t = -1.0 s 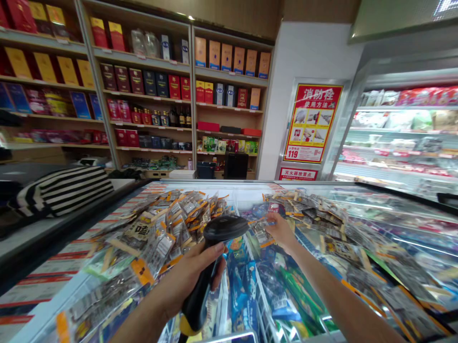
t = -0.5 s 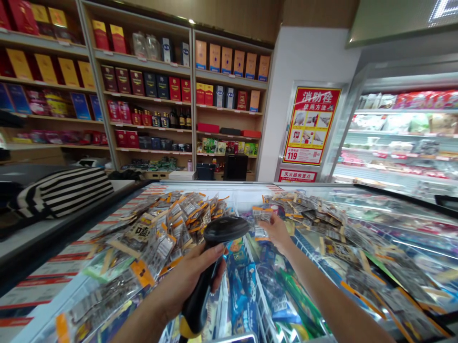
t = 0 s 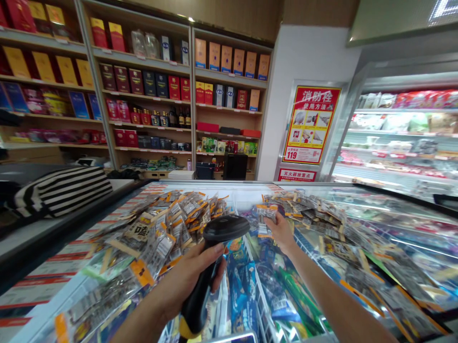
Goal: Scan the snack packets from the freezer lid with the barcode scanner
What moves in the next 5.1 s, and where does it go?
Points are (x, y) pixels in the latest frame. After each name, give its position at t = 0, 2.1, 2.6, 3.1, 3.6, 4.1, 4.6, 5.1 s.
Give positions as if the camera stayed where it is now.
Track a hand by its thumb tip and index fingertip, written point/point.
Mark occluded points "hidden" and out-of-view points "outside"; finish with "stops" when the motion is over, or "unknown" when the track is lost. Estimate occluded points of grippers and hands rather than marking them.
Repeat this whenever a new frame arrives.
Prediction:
black and yellow barcode scanner: (210, 259) hidden (213, 260) (213, 260) (213, 263) (217, 268) stops
right hand: (266, 219)/(265, 213) (291, 217)/(292, 218) (294, 235)/(295, 225) (275, 214)/(270, 210) (274, 214)/(272, 211) (276, 212)/(271, 207) (276, 211)/(271, 207) (270, 215)/(269, 212)

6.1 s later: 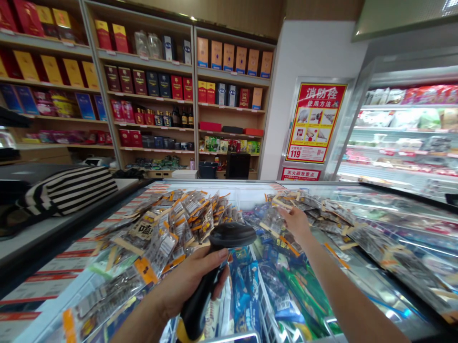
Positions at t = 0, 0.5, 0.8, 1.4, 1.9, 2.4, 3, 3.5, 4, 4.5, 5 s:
black and yellow barcode scanner: (215, 267) (209, 258) (208, 257) (209, 257) (203, 250) (205, 251) (212, 257) (211, 258) (213, 259) (212, 258) (210, 256)
clear snack packet with beige ends: (281, 205) (267, 210) (269, 211) (272, 210) (249, 214) hidden hidden hidden hidden hidden hidden
clear snack packet with orange ends: hidden hidden hidden hidden hidden hidden (280, 224) (271, 215) stops
left hand: (228, 250)/(227, 270) (221, 240)/(221, 261) (219, 238)/(220, 258) (217, 236)/(224, 251) (215, 231)/(215, 250) (219, 233)/(218, 249) (223, 240)/(224, 259) (223, 241)/(223, 257) (222, 242)/(226, 259) (220, 242)/(224, 258) (218, 237)/(224, 252)
right hand: (278, 210)/(283, 213) (269, 223)/(272, 215) (271, 223)/(273, 215) (273, 222)/(275, 215) (254, 206)/(254, 202) (255, 213)/(252, 207) (284, 230)/(285, 228) (275, 222)/(275, 218) stops

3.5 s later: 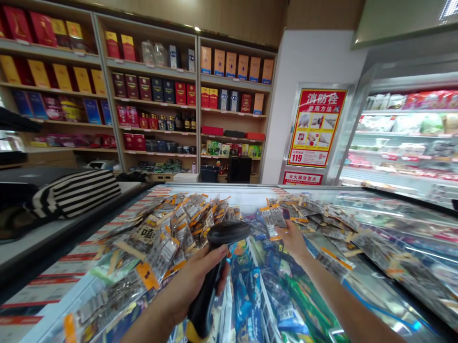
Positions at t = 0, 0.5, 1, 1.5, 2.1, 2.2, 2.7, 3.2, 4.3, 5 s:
right hand: (278, 227)/(277, 224) (277, 227)/(277, 225) (276, 228)/(277, 226) (278, 227)/(279, 224) (277, 224)/(278, 218) (270, 222)/(270, 215) (264, 224)/(263, 216) unknown

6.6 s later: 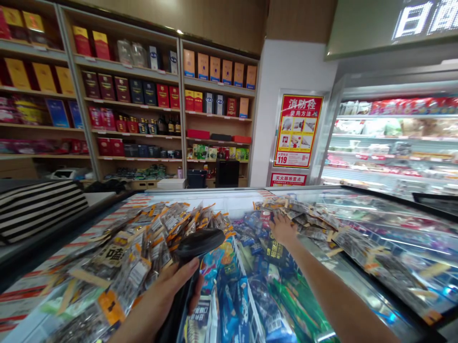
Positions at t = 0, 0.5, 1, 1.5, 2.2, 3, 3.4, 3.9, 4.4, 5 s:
black and yellow barcode scanner: (185, 275) (186, 281) (189, 287) (190, 288) (182, 282) (183, 277) (186, 278) (191, 284) (192, 291) (190, 289)
clear snack packet with orange ends: hidden (268, 240) (262, 240) (256, 230) (246, 224) (220, 221) hidden hidden hidden hidden
clear snack packet with beige ends: hidden hidden hidden hidden hidden hidden hidden (282, 236) (275, 239) (252, 228)
left hand: (200, 259)/(198, 275) (200, 261)/(201, 282) (205, 263)/(206, 281) (206, 265)/(207, 285) (199, 258)/(201, 277) (199, 256)/(199, 278) (201, 260)/(201, 282) (207, 263)/(208, 284) (210, 268)/(209, 290) (205, 265)/(208, 281)
right hand: (271, 222)/(272, 219) (268, 230)/(272, 230) (262, 240)/(266, 234) (253, 233)/(257, 228) (245, 224)/(251, 213) (228, 221)/(225, 224) (258, 221)/(260, 214) (288, 240)/(287, 239) (281, 242)/(280, 228) (256, 233)/(257, 226)

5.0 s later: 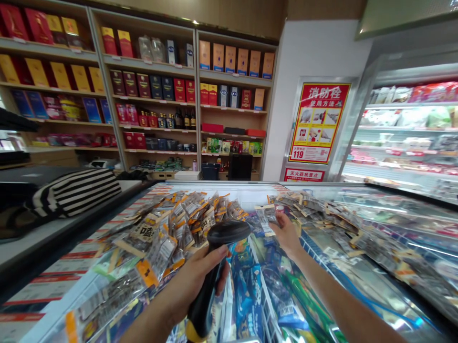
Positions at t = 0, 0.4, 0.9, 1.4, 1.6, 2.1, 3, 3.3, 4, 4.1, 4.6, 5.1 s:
black and yellow barcode scanner: (214, 265) (213, 263) (207, 256) (209, 255) (210, 258) (211, 260) (210, 260) (211, 263) (211, 264) (211, 263) (209, 260) (209, 259)
left hand: (227, 246)/(229, 260) (225, 245)/(226, 262) (220, 238)/(220, 258) (221, 241)/(221, 261) (223, 242)/(224, 258) (223, 242)/(225, 258) (224, 242)/(225, 259) (225, 245)/(225, 259) (226, 245)/(227, 261) (225, 246)/(227, 262) (221, 243)/(222, 260) (219, 240)/(223, 256)
right hand: (271, 224)/(272, 218) (272, 223)/(273, 215) (237, 230)/(232, 228) (286, 221)/(289, 218) (277, 225)/(280, 223) (278, 219)/(278, 212) unknown

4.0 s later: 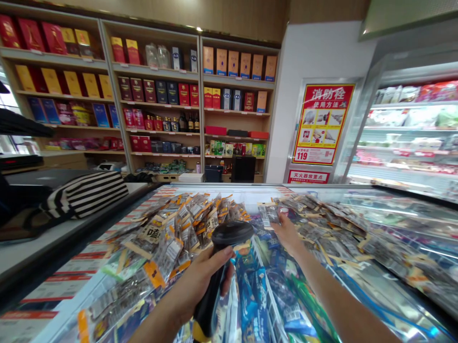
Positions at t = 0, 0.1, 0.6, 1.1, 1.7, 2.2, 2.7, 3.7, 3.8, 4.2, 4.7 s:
clear snack packet with beige ends: (269, 215) (268, 216) (269, 217) (268, 218) (248, 235) hidden hidden hidden hidden hidden hidden
clear snack packet with beige ends: hidden hidden hidden hidden hidden hidden (299, 243) (272, 222) (272, 222) (257, 228) hidden
right hand: (273, 223)/(271, 219) (273, 224)/(271, 219) (272, 224)/(270, 219) (272, 225)/(270, 221) (255, 233)/(248, 223) (258, 234)/(257, 225) (299, 244)/(299, 238) (274, 225)/(273, 215) (274, 225)/(274, 216) (263, 223)/(263, 216) (263, 220)/(261, 216)

